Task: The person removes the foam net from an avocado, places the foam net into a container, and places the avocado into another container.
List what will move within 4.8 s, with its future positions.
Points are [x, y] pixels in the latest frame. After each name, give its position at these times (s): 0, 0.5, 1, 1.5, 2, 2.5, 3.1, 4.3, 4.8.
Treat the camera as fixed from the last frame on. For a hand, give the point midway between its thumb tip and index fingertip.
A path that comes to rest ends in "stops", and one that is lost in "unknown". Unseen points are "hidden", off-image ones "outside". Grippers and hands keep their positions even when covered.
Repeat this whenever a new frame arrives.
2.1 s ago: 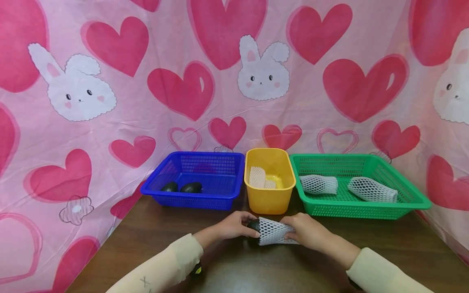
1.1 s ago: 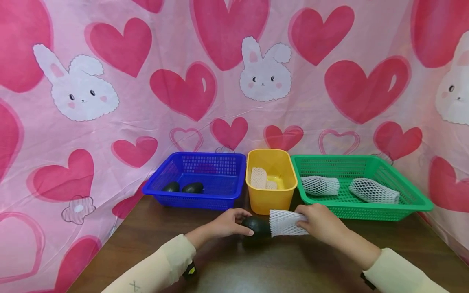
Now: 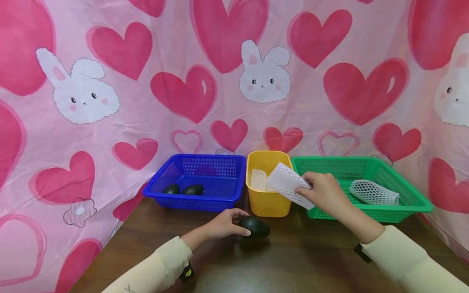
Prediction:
dark green avocado: [254, 227] [254, 228] [252, 229] [251, 228] [252, 228] [251, 229] [252, 230] [247, 223] [236, 211]
white foam net: [291, 186] [284, 168] [277, 163] [273, 164] [273, 166] [274, 167] [272, 178] [279, 180] [279, 180]
left hand: [249, 227] [248, 228] [248, 229] [247, 229] [246, 229] [246, 229] [247, 230] [242, 222] [231, 211]
right hand: [299, 191] [289, 170] [282, 164] [279, 169] [277, 173] [278, 175] [274, 184] [273, 171] [277, 174]

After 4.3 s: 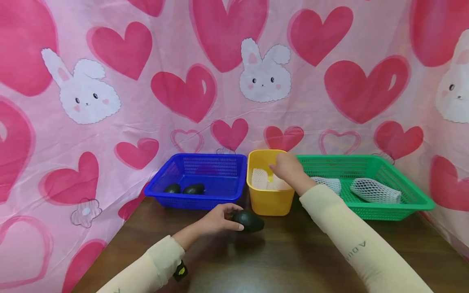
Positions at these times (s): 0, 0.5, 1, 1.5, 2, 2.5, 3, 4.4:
dark green avocado: [248, 221] [236, 210] [222, 191] [208, 176] [195, 174] [195, 176] [203, 180] [215, 185]
left hand: [242, 221] [231, 209] [218, 192] [202, 178] [191, 175] [191, 178] [201, 181] [214, 186]
right hand: [274, 170] [277, 173] [269, 181] [250, 192] [235, 210] [233, 202] [234, 197] [233, 197]

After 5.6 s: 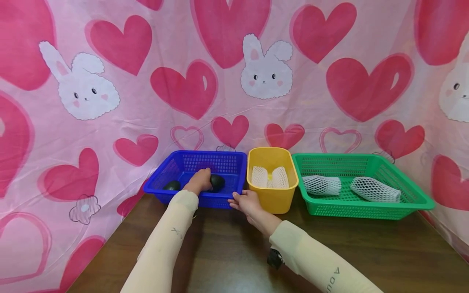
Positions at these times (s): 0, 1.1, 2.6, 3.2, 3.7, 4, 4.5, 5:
left hand: [210, 183] [214, 175] [267, 195] [294, 207] [308, 206] [310, 204] stops
right hand: [234, 194] [240, 199] [307, 171] [323, 167] [322, 170] [320, 173] [319, 177] [314, 178]

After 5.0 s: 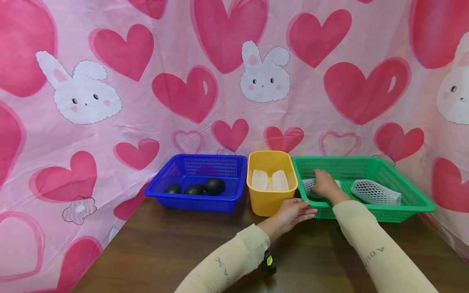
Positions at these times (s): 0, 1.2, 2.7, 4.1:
dark green avocado: [312, 188] [311, 188] [315, 186] [318, 178]
white foam net: [310, 186] [309, 187] [314, 186] [319, 178]
left hand: [311, 205] [310, 204] [311, 205] [298, 210]

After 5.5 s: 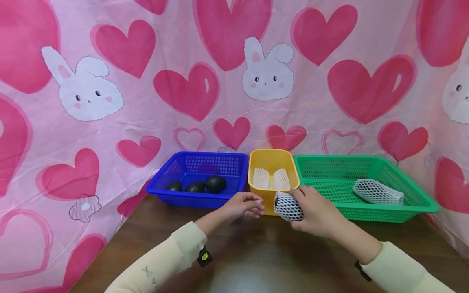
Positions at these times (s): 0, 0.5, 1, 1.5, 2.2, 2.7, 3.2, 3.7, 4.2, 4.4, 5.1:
dark green avocado: [290, 207] [280, 220] [275, 229] [273, 231] [277, 233] [277, 233] [277, 233] [277, 233] [277, 233] [276, 233] [273, 233]
white foam net: [292, 207] [282, 220] [277, 229] [276, 231] stops
left hand: [263, 204] [259, 210] [256, 218] [258, 225] [259, 227] [261, 230] [264, 230] [267, 231] [269, 232] [269, 233] [267, 236]
right hand: [290, 212] [281, 225] [275, 235] [273, 236] [282, 235] stops

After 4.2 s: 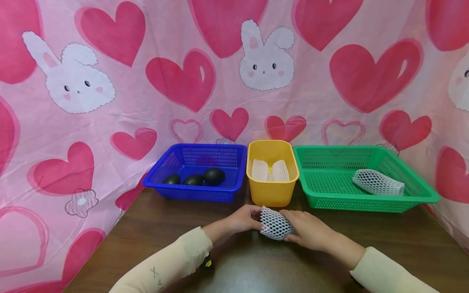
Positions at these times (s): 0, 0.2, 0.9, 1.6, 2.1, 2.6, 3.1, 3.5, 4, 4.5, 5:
dark green avocado: [276, 225] [276, 225] [272, 225] [264, 223] [259, 222] [257, 222] [252, 220] [250, 220] stops
white foam net: [278, 225] [278, 225] [277, 225] [277, 224] [276, 224] [278, 224] [283, 221] [288, 216] [290, 209] [288, 197] [286, 168]
left hand: [268, 224] [268, 225] [267, 228] [262, 223] [259, 223] [258, 223] [254, 221] [251, 220] stops
right hand: [283, 228] [281, 228] [281, 228] [283, 227] [283, 228] [285, 227] [291, 223] [296, 218] [298, 211] [297, 200] [294, 173]

